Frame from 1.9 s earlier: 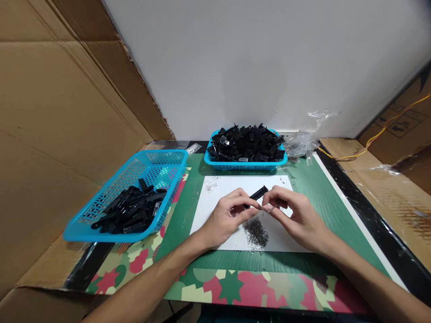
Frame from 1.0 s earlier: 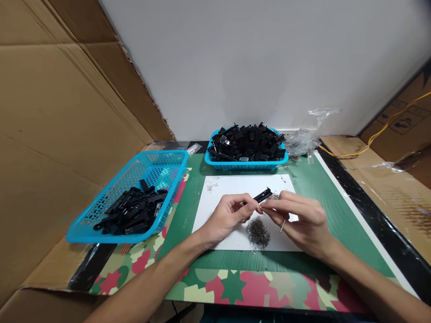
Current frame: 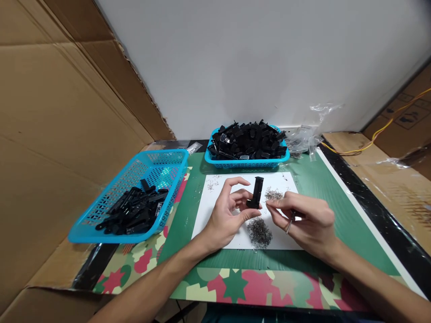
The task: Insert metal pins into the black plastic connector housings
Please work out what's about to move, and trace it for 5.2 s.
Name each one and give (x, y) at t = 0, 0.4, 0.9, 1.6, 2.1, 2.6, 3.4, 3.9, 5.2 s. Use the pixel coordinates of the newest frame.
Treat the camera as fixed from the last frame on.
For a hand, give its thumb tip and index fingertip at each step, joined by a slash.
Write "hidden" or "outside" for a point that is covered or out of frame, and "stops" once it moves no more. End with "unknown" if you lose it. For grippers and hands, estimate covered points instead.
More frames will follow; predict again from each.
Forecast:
black plastic connector housing: (257, 194) (258, 197) (259, 199) (265, 197) (260, 204) (264, 209) (257, 211) (263, 203) hidden
thin metal rod tool: (289, 226) (282, 235) (282, 237) (280, 220) (279, 220) (266, 199) (271, 191) (288, 181) (293, 177)
left hand: (262, 212)/(250, 186) (265, 219)/(257, 186) (267, 221)/(259, 190) (262, 209)/(267, 198) (261, 208)/(258, 193) (259, 214)/(259, 205) (260, 215)/(261, 211) (257, 209)/(255, 202) (170, 166)/(169, 168)
right hand: (273, 207)/(269, 211) (270, 211)/(264, 218) (270, 212)/(265, 221) (266, 210)/(261, 211) (270, 205)/(265, 209) (272, 200)/(261, 201) (262, 200)/(264, 206) (275, 187)/(275, 190) (297, 181)/(288, 181)

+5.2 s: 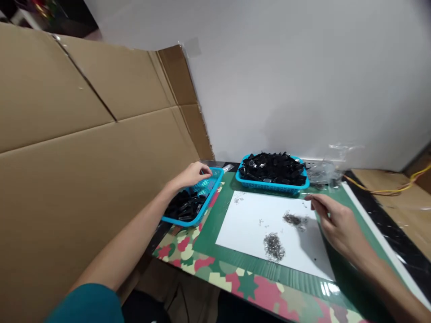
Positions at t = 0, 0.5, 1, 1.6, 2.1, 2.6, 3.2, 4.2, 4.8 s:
black plastic connector housing: hidden hidden (187, 175) (255, 185) (281, 199) (278, 205) (275, 204) (274, 205) (280, 208)
thin metal rod tool: (308, 199) (303, 216) (289, 222) (294, 216) (295, 209) (292, 215) (289, 216) (290, 215) (285, 230)
left hand: (215, 176)/(213, 177) (208, 197)/(206, 197) (198, 179)/(196, 174) (265, 190)/(258, 186) (281, 206)/(285, 207) (284, 212)/(284, 217) (283, 209)/(282, 218) (284, 211)/(280, 216) (279, 205)/(284, 216)
right hand: (311, 202)/(304, 202) (297, 216)/(295, 221) (284, 226)/(283, 228) (287, 218)/(288, 221) (289, 211)/(292, 212) (286, 215)/(288, 218) (283, 215)/(284, 218) (283, 214)/(282, 218) (287, 221)/(281, 227)

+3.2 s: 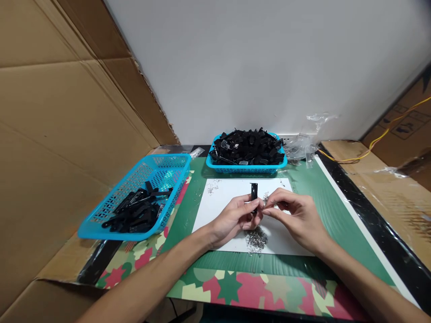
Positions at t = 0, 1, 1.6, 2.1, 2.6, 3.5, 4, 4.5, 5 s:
black plastic connector housing: (254, 195) (253, 196) (260, 199) (262, 202) (261, 203) (268, 220) (272, 222) (270, 222) (261, 222)
thin metal rod tool: (271, 207) (271, 205) (267, 225) (267, 227) (266, 225) (279, 228) (273, 210) (281, 198) (276, 206)
left hand: (263, 202)/(262, 209) (265, 203)/(260, 207) (259, 196)/(264, 206) (260, 203)/(265, 210) (260, 201)/(267, 204) (270, 227)/(267, 218) (265, 226)/(267, 223) (266, 224)/(265, 226) (266, 225)/(262, 229)
right hand: (264, 208)/(265, 210) (264, 205)/(263, 209) (268, 213)/(263, 221) (267, 218)/(265, 225) (268, 214)/(259, 218) (282, 223)/(274, 227) (286, 210)/(270, 207) (270, 204)/(272, 212) (269, 212)/(269, 219)

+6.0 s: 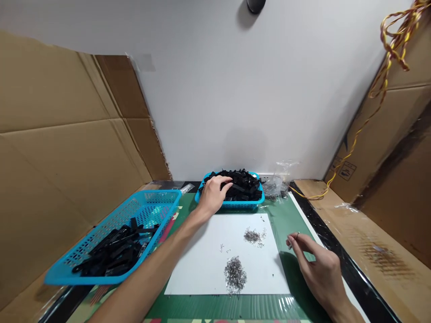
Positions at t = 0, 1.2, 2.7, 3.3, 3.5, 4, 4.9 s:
black plastic connector housing: hidden hidden (148, 216) (244, 219) (242, 222) (233, 223) (243, 232)
thin metal rod tool: (296, 235) (297, 238) (265, 235) (257, 240) (257, 238) (255, 235) (252, 238)
left hand: (231, 183)/(234, 180) (200, 185)/(204, 184) (153, 215)/(149, 218) (243, 217)/(243, 218) (241, 220)/(240, 221) (238, 219)/(234, 221) (249, 239)/(249, 246)
right hand: (292, 241)/(289, 241) (296, 244)/(289, 236) (263, 238)/(262, 245) (261, 243)/(264, 252) (262, 244)/(260, 249) (259, 238)/(258, 245) (252, 240)/(249, 242)

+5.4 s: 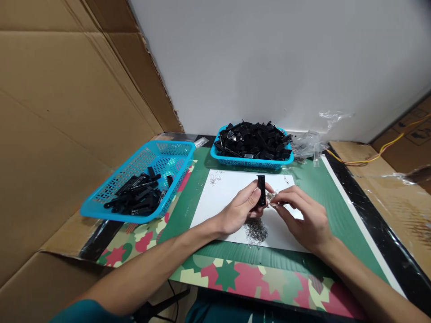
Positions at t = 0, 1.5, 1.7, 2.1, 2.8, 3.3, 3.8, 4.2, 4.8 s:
black plastic connector housing: (261, 191) (269, 202) (267, 200) (275, 204) (279, 205) (268, 203) (276, 205) (276, 209) (275, 212)
thin metal rod tool: (271, 206) (276, 213) (278, 206) (277, 204) (284, 191) (291, 195) (296, 199) (293, 202) (290, 203)
left hand: (265, 189)/(273, 195) (265, 192)/(278, 188) (275, 210)/(277, 194) (271, 208)/(269, 202) (270, 210)/(271, 203) (266, 206)/(267, 202) (273, 211)/(270, 207) (273, 215)/(269, 211) (272, 218)/(270, 216)
right hand: (278, 202)/(272, 205) (280, 202)/(268, 209) (278, 201)/(271, 204) (280, 204)/(273, 205) (286, 190)/(281, 195) (274, 205)/(270, 207) (291, 201)/(296, 210) (289, 204)/(300, 215) (287, 206)/(296, 217)

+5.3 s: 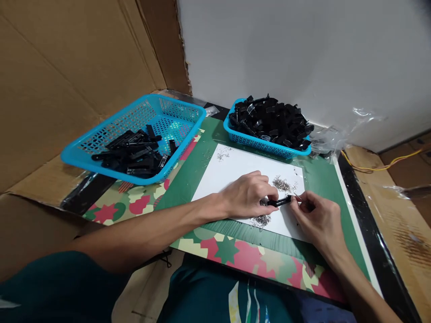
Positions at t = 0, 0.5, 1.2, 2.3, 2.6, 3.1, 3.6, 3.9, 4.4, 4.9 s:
thin metal rod tool: (296, 197) (299, 200) (308, 195) (323, 192) (304, 200) (300, 203) (306, 206) (299, 203) stops
right hand: (291, 199)/(299, 210) (296, 202)/(294, 205) (307, 190)/(306, 197) (318, 190)/(312, 193) (302, 201)/(303, 207) (296, 203)/(293, 205) (302, 205)/(300, 212) (296, 202)/(295, 207) (294, 203)/(290, 201) (297, 201)/(295, 203)

